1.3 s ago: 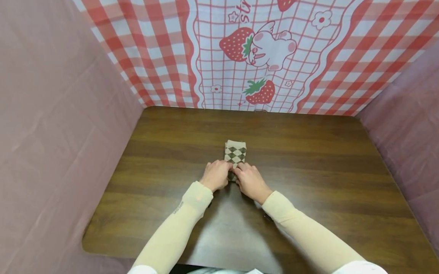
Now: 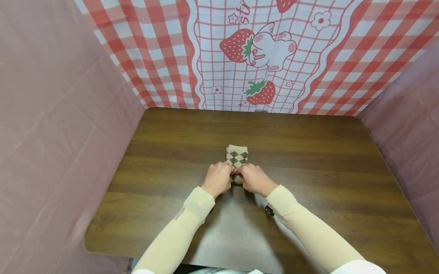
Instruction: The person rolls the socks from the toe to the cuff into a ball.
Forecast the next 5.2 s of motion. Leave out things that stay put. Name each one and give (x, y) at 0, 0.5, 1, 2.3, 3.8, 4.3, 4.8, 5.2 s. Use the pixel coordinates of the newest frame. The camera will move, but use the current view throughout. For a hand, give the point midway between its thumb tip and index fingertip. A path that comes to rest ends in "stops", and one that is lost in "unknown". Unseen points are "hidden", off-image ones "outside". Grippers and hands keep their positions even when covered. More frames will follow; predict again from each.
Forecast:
left hand: (233, 177) (234, 174) (236, 173) (235, 173) (234, 170) (233, 172) (234, 170) (235, 167)

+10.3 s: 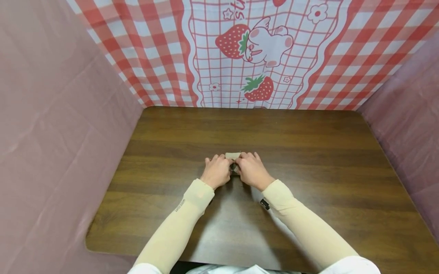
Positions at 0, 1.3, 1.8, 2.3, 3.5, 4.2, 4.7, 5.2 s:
pair of beige and brown argyle socks: (234, 165) (235, 168) (236, 169) (237, 172) (241, 177) (241, 179) (241, 179) (245, 156)
left hand: (234, 168) (237, 168) (237, 169) (239, 172) (241, 171) (243, 173) (239, 171) (238, 148)
right hand: (242, 167) (243, 168) (243, 168) (244, 176) (245, 176) (244, 178) (244, 177) (252, 158)

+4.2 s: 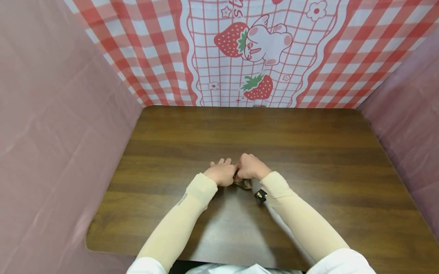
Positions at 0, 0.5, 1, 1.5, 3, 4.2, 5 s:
pair of beige and brown argyle socks: (240, 178) (241, 178) (244, 155) (244, 154) (243, 177) (246, 167) (247, 159)
left hand: (243, 172) (238, 170) (237, 147) (243, 150) (243, 161) (247, 155) (249, 152)
right hand: (244, 177) (244, 176) (251, 157) (252, 155) (255, 177) (250, 170) (252, 149)

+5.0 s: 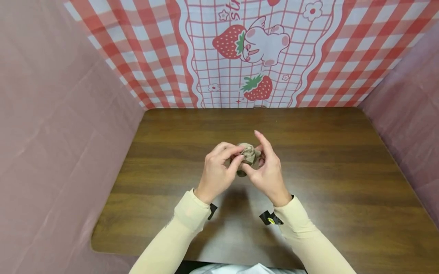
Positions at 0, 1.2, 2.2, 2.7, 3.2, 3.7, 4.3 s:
pair of beige and brown argyle socks: (246, 158) (243, 165) (249, 162) (257, 152) (258, 152) (261, 149) (254, 148)
left hand: (247, 151) (240, 158) (248, 168) (249, 168) (249, 170) (251, 172) (250, 158)
right hand: (251, 149) (253, 159) (260, 155) (267, 148) (269, 147) (272, 144) (261, 149)

